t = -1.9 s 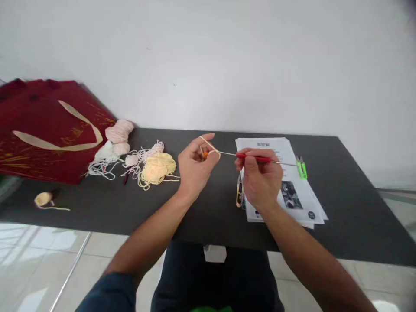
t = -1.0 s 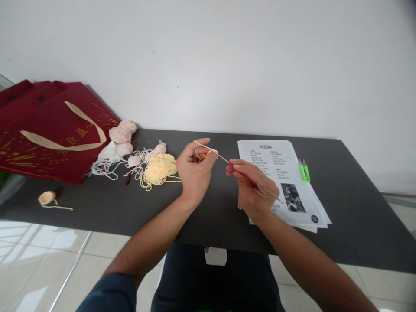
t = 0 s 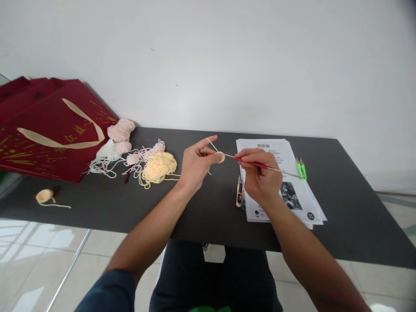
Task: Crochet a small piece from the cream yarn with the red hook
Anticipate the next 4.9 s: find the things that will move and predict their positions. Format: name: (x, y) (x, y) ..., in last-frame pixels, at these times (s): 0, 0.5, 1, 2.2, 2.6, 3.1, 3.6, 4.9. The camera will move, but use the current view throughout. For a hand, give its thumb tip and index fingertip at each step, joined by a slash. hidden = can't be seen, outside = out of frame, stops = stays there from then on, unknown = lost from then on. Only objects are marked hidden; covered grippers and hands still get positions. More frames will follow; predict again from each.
red crochet hook: (259, 165) (262, 156) (254, 151) (243, 169) (247, 157) (256, 152) (261, 154) (243, 154)
left hand: (226, 156)/(218, 137) (221, 157)/(220, 138) (225, 154)/(221, 145) (224, 149)/(215, 134) (224, 149)/(217, 134) (227, 155)/(221, 138) (222, 155)/(218, 137) (228, 157)/(226, 149)
right hand: (240, 161)/(241, 161) (251, 152)/(255, 154) (249, 147)/(248, 149) (230, 165)/(230, 154) (238, 156)/(239, 152) (246, 152)/(252, 150) (251, 153)/(257, 152) (243, 151)/(243, 153)

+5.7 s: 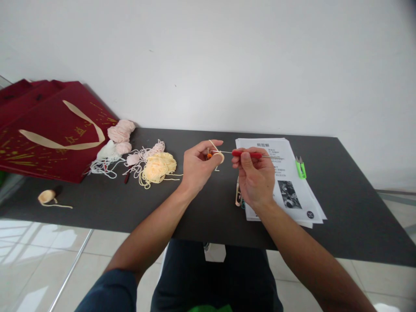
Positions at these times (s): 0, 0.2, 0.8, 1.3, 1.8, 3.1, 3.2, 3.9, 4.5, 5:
red crochet hook: (248, 154) (250, 154) (256, 157) (250, 153) (255, 158) (254, 165) (249, 168) (263, 156) (247, 151) (245, 153)
right hand: (242, 152)/(247, 152) (243, 151)/(248, 152) (245, 155)/(252, 155) (246, 149)/(248, 150) (245, 156)/(251, 155) (240, 161)/(240, 161) (238, 165)/(236, 164) (250, 154)/(257, 154) (244, 148)/(244, 149) (243, 149)/(242, 150)

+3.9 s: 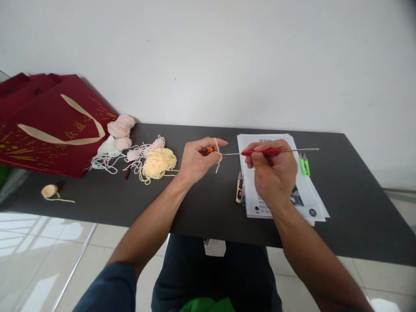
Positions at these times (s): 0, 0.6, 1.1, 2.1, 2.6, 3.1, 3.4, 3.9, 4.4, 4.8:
red crochet hook: (265, 152) (249, 147) (246, 149) (249, 148) (257, 152) (255, 154) (255, 151) (245, 147) (242, 150) (242, 149)
small cream crochet piece: (217, 157) (217, 151) (220, 152) (216, 151) (212, 151) (209, 155) (212, 157) (220, 152) stops
left hand: (221, 154)/(226, 145) (223, 148)/(223, 142) (227, 149)/(223, 134) (222, 148)/(220, 131) (218, 149)/(217, 131) (212, 156)/(221, 142) (211, 157)/(221, 149) (227, 151)/(226, 145) (227, 149)/(225, 137) (214, 136)/(224, 139)
right hand: (252, 150)/(259, 150) (245, 143)/(246, 145) (244, 144)/(244, 145) (244, 148)/(246, 145) (248, 149)/(254, 148) (247, 152)/(252, 152) (249, 151)/(253, 150) (244, 146)/(244, 146) stops

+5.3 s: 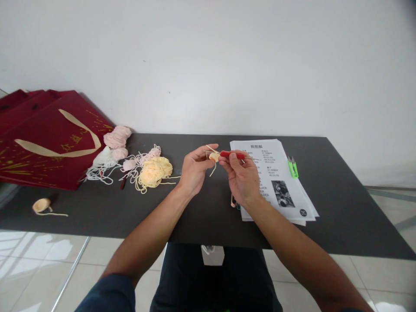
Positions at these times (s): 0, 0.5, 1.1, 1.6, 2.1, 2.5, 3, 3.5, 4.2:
red crochet hook: (234, 155) (234, 155) (235, 157) (240, 156) (247, 157) (245, 162) (236, 171) (241, 156) (246, 158)
left hand: (218, 164)/(217, 146) (220, 157)/(217, 149) (220, 160)/(218, 148) (216, 157)/(214, 146) (216, 156)/(212, 146) (213, 155)/(209, 146) (208, 152)/(205, 145) (212, 154)/(208, 144) (215, 157)/(209, 142)
right hand: (233, 152)/(232, 153) (233, 152)/(233, 153) (228, 154)/(229, 154) (231, 155)/(235, 155) (235, 155)/(242, 155) (232, 158)/(238, 158) (223, 169)/(224, 166) (233, 155)/(236, 153) (234, 157)/(241, 156)

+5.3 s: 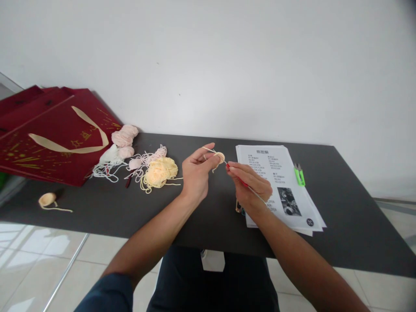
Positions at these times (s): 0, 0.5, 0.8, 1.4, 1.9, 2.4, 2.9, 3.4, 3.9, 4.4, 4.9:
red crochet hook: (242, 181) (255, 165) (255, 172) (261, 166) (245, 162) (246, 162) (241, 183) (248, 162) (258, 162) (257, 165) (248, 161)
small cream crochet piece: (219, 158) (224, 164) (221, 165) (218, 169) (222, 164) (220, 164) (218, 160) (220, 162) (218, 164) (213, 166) (218, 164)
left hand: (221, 155)/(214, 145) (228, 163)/(224, 147) (224, 161)/(221, 148) (220, 167)/(224, 156) (227, 163)/(226, 158) (227, 162)/(224, 148) (223, 155)/(218, 143) (226, 159)/(223, 146) (225, 162)/(222, 147) (219, 166)/(225, 155) (225, 165)/(225, 156)
right hand: (229, 175)/(230, 170) (240, 164)/(245, 162) (240, 168)/(243, 169) (246, 166)/(255, 164) (240, 160)/(242, 159) (240, 159)/(242, 160) (230, 176)/(229, 170) (239, 162)/(241, 158) (247, 160)/(252, 160) (246, 164)/(251, 164) (244, 159)/(245, 158)

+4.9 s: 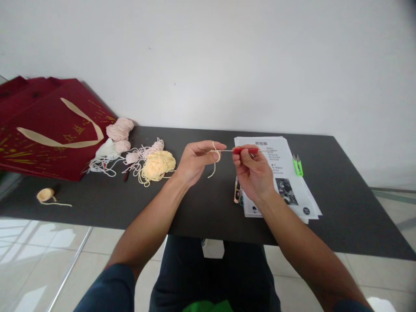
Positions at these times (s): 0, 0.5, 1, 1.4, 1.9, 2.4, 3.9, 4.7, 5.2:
red crochet hook: (246, 151) (241, 153) (247, 153) (252, 156) (254, 158) (252, 162) (253, 160) (246, 150) (244, 151)
left hand: (222, 155)/(222, 147) (223, 152)/(220, 134) (221, 153)/(220, 139) (219, 151)/(217, 138) (217, 149)/(214, 138) (216, 148)/(214, 139) (218, 154)/(222, 141) (222, 154)/(221, 148) (223, 151)/(219, 138)
right hand: (242, 149)/(243, 149) (236, 151)/(238, 150) (238, 151)/(242, 150) (241, 154)/(247, 153) (240, 156)/(247, 155) (238, 159)/(242, 157) (238, 158)/(242, 156) (241, 149)/(242, 149) (240, 149)/(241, 149)

